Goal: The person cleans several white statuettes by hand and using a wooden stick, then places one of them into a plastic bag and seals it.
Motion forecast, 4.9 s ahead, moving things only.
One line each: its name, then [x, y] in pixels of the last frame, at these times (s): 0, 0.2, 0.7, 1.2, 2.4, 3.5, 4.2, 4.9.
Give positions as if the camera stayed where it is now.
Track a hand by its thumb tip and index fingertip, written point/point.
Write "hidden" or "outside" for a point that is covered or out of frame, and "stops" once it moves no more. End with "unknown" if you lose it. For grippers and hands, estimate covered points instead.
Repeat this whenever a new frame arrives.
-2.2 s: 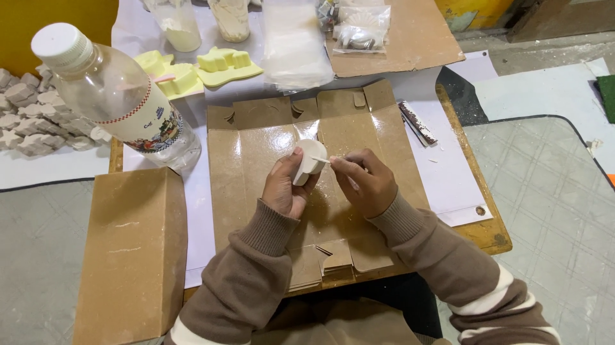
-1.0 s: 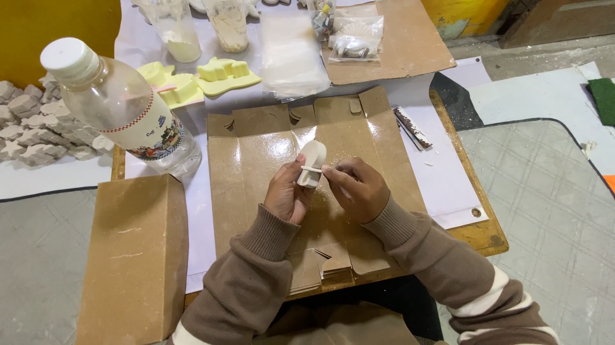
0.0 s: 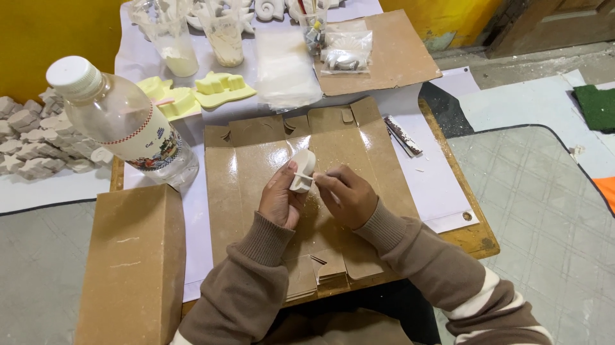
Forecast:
flat wooden stick: [307, 178] [309, 184] [325, 165] [342, 161] [325, 171] [325, 159] [323, 160] [336, 149]
left hand: [291, 164]/[294, 161] [287, 162]/[290, 160] [286, 160]/[287, 160] [291, 162]/[290, 156] [305, 166]/[288, 149] [303, 169]/[287, 149] [302, 168]/[290, 148] [308, 173]/[298, 146]
right hand: [323, 178]/[314, 178] [319, 184]/[311, 185] [330, 168]/[327, 158] [333, 164]/[333, 154] [333, 167]/[330, 158] [333, 164]/[331, 158] [335, 163]/[330, 159] [340, 156]/[338, 151]

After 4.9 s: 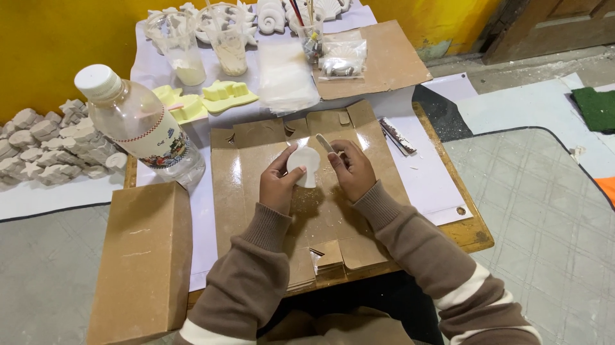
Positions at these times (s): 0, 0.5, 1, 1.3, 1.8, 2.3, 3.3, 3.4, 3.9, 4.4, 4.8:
white shell-shaped plaster statuette: [305, 165] [314, 172] [304, 167] [294, 172] [301, 171] [297, 172] [295, 167] [292, 165] [296, 170] [295, 168] [302, 170]
flat wooden stick: [328, 147] [337, 152] [345, 150] [326, 159] [317, 161] [322, 155] [313, 161] [309, 163] [313, 161] stops
left hand: [301, 169]/[292, 145] [318, 178]/[309, 152] [294, 166]/[287, 155] [284, 166]/[286, 158] [301, 166]/[292, 159] [290, 168]/[286, 166] [294, 165]/[281, 158] [294, 161]/[280, 152] [295, 164]/[283, 151] [299, 169]/[281, 154] [305, 174]/[286, 150]
right hand: [331, 153]/[329, 149] [319, 170]/[322, 162] [332, 154]/[327, 150] [332, 163]/[325, 156] [329, 161]/[319, 154] [331, 160]/[323, 150] [328, 161]/[321, 157] [327, 162]/[319, 160] [328, 160]/[321, 156] stops

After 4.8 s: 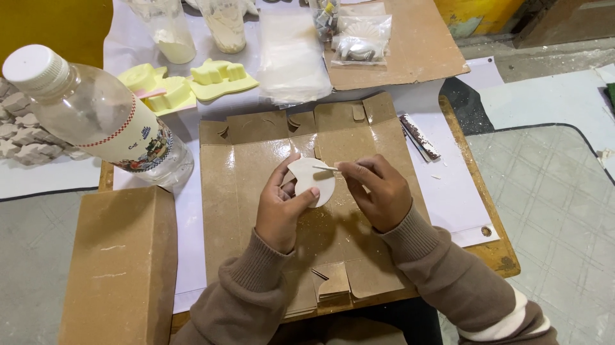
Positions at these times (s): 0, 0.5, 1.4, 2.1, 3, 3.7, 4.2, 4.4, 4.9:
white shell-shaped plaster statuette: [312, 181] [302, 175] [310, 177] [303, 176] [309, 179] [305, 175] [308, 177] [304, 172] [303, 162]
left hand: [315, 189]/[294, 155] [305, 181]/[281, 147] [311, 183]/[296, 154] [309, 184]/[294, 156] [315, 190]/[304, 159] [313, 188]/[301, 156] [314, 188]/[301, 155] [309, 183]/[295, 152] [305, 179]/[289, 142]
right hand: [347, 169]/[340, 166] [342, 174]/[335, 171] [346, 171]/[339, 167] [341, 172]/[335, 168] [348, 166]/[341, 165] [353, 162]/[346, 161] [347, 164]/[335, 157] [345, 168]/[331, 162] [341, 167]/[329, 158]

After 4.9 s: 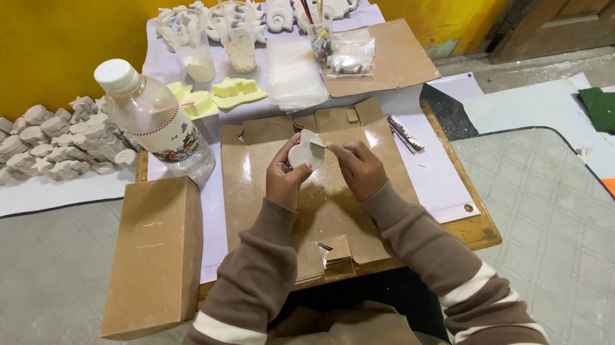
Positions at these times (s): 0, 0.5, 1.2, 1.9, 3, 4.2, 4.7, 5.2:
white shell-shaped plaster statuette: [307, 151] [302, 150] [303, 151] [301, 150] [293, 153] stops
flat wooden stick: [321, 146] [314, 158] [318, 151] [316, 154] [310, 165] [313, 165] [314, 160] [306, 170]
left hand: [309, 164]/[295, 136] [291, 152]/[288, 135] [289, 154]/[285, 137] [292, 154]/[285, 136] [287, 151]/[278, 150] [286, 155]/[273, 148] [288, 154]/[275, 142] [286, 151]/[272, 139]
right hand: [338, 150]/[328, 142] [331, 161]/[320, 156] [334, 156]/[326, 148] [331, 162]/[322, 153] [325, 169]/[321, 163] [327, 169]/[320, 163] [325, 168]/[322, 163] [322, 174]/[314, 169]

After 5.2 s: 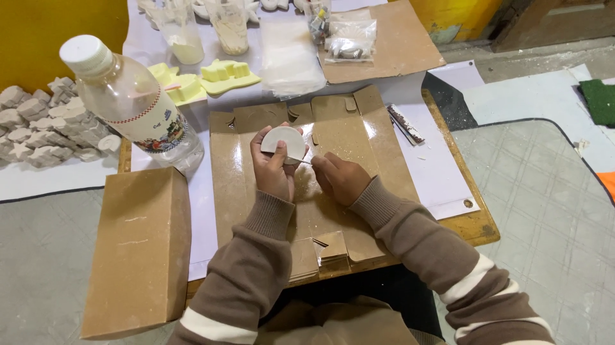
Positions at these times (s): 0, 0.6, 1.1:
white shell-shaped plaster statuette: [284, 145] [296, 153] [307, 165]
flat wooden stick: [302, 161] [322, 149] [317, 156]
left hand: [281, 140]/[266, 128] [292, 144]/[284, 133] [300, 156]/[301, 139]
right hand: [319, 166]/[310, 160] [335, 155]/[332, 152] [334, 161]/[324, 157]

